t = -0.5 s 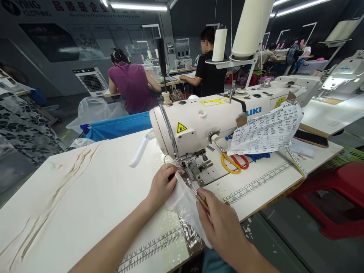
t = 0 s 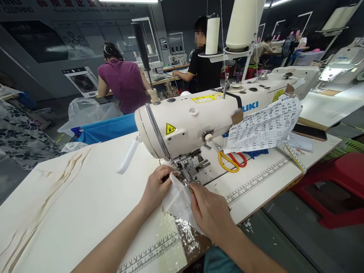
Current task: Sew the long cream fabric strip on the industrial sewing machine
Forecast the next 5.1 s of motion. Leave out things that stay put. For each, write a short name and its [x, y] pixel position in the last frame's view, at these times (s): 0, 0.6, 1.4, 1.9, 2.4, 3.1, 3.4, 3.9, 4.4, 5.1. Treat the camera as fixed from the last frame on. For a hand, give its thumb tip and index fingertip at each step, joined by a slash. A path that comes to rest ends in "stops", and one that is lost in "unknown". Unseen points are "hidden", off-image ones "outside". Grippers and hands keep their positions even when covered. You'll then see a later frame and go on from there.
wooden-handled awl: [190, 187] [188, 188] [189, 186] [193, 195] [213, 228] [203, 213] [200, 209] [196, 205] [191, 196] [203, 205]
sheer white fabric piece: [180, 202] [179, 201] [180, 201] [183, 211] [196, 226] [196, 222] [196, 218] [193, 213] [187, 204] [191, 207]
long cream fabric strip: hidden hidden hidden hidden [203, 208] [200, 199] hidden hidden hidden [200, 201]
left hand: [176, 173]/[177, 176] [175, 173]/[177, 176] [173, 173]/[175, 178] [173, 179]/[183, 179] [179, 190]/[187, 179] [180, 190]/[185, 176] [183, 197]/[187, 180] [183, 199]/[189, 182] [179, 186]/[183, 174] [183, 193]/[187, 179]
right hand: [196, 195]/[189, 185] [195, 193]/[189, 184] [196, 194]/[190, 183] [202, 207]/[195, 193] [224, 236]/[208, 225] [216, 220]/[203, 212] [213, 217]/[200, 209] [209, 214]/[196, 207] [202, 204]/[192, 199] [210, 212]/[200, 210]

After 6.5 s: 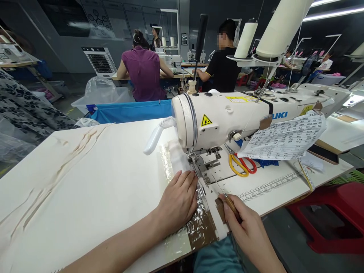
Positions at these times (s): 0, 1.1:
wooden-handled awl: [227, 199] [196, 186]
sheer white fabric piece: [182, 165] [177, 156]
long cream fabric strip: [214, 212] [197, 179]
left hand: [196, 192]/[199, 177] [189, 181]/[196, 171]
right hand: [225, 204]/[218, 199] [201, 194]/[194, 188]

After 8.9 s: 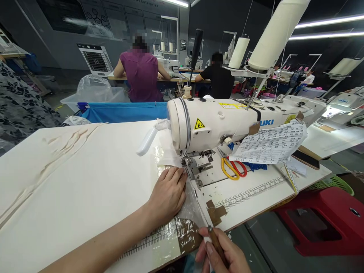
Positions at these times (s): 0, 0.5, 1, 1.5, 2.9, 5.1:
wooden-handled awl: hidden hidden [188, 232] [192, 183] [191, 183] hidden
sheer white fabric piece: [189, 201] [188, 198] [181, 194] [182, 181] [184, 187] [200, 233]
long cream fabric strip: [201, 203] [202, 207] [202, 208] [235, 226] [232, 232] [199, 199]
left hand: [183, 186]/[188, 174] [182, 183]/[186, 173] [181, 169]/[182, 171] [181, 172]/[183, 173] [180, 172]/[186, 174] [176, 180]/[186, 172]

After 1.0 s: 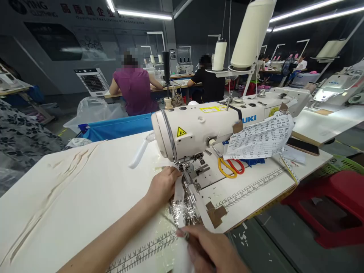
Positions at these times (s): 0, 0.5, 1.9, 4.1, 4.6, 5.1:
wooden-handled awl: [187, 236] [190, 187] [190, 187] hidden [207, 213] [196, 200]
sheer white fabric piece: [180, 199] [180, 186] [183, 192] [203, 236] [197, 231] [189, 221]
long cream fabric strip: [202, 211] [236, 225] [234, 231] [199, 202] [197, 198] [190, 189]
left hand: [178, 174]/[180, 176] [178, 177]/[181, 178] [178, 178]/[184, 179] [175, 186]/[184, 177] [174, 182]/[185, 177] [176, 183]/[184, 180]
right hand: [194, 238]/[181, 223] [197, 200]/[191, 187] [196, 198]/[191, 184] unknown

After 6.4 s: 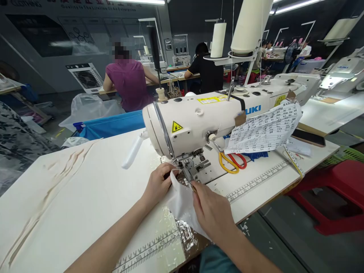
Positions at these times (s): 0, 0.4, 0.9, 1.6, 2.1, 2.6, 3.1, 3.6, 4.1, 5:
wooden-handled awl: [193, 187] [191, 185] [190, 185] [190, 186] [190, 185] [189, 185] [189, 185] [191, 188] [217, 239] [208, 220]
sheer white fabric piece: [182, 202] [181, 201] [181, 202] [180, 200] [180, 198] [180, 201] [179, 199] [181, 203] [195, 227] [197, 219]
left hand: [177, 170]/[179, 174] [177, 170]/[179, 174] [177, 170]/[178, 174] [176, 169]/[177, 173] [177, 169]/[176, 175] [176, 173]/[177, 172] [173, 172]/[175, 174] [173, 176]/[183, 176] [178, 188]/[185, 176] [184, 196]/[188, 179]
right hand: [198, 192]/[192, 183] [197, 191]/[190, 182] [195, 191]/[189, 182] [195, 192]/[189, 183] [194, 193]/[189, 184] [194, 191]/[189, 182] [194, 191]/[189, 182] [199, 199]/[193, 187] [225, 243]/[210, 230] [217, 223]/[204, 211]

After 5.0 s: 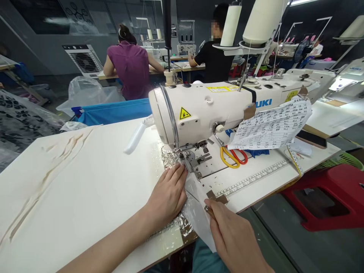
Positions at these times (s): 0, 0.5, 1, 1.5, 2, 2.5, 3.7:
wooden-handled awl: [208, 209] [201, 202] [194, 190] [197, 197] [218, 194] [219, 194] [203, 196]
sheer white fabric piece: [196, 209] [193, 203] [187, 194] [186, 198] [178, 176] [174, 165] [169, 155]
long cream fabric strip: [200, 190] [197, 186] [195, 186] [192, 185] [206, 205] [206, 204] [191, 181]
left hand: [184, 186]/[189, 170] [185, 188]/[190, 173] [180, 178]/[185, 165] [183, 181]/[187, 169] [189, 187]/[189, 173] [187, 188]/[190, 174] [183, 178]/[186, 165]
right hand: [216, 213]/[204, 201] [209, 208]/[197, 198] [202, 196]/[192, 188] [203, 204]/[192, 194] [217, 198]/[209, 192] [216, 198]/[209, 193] [200, 196]/[192, 190]

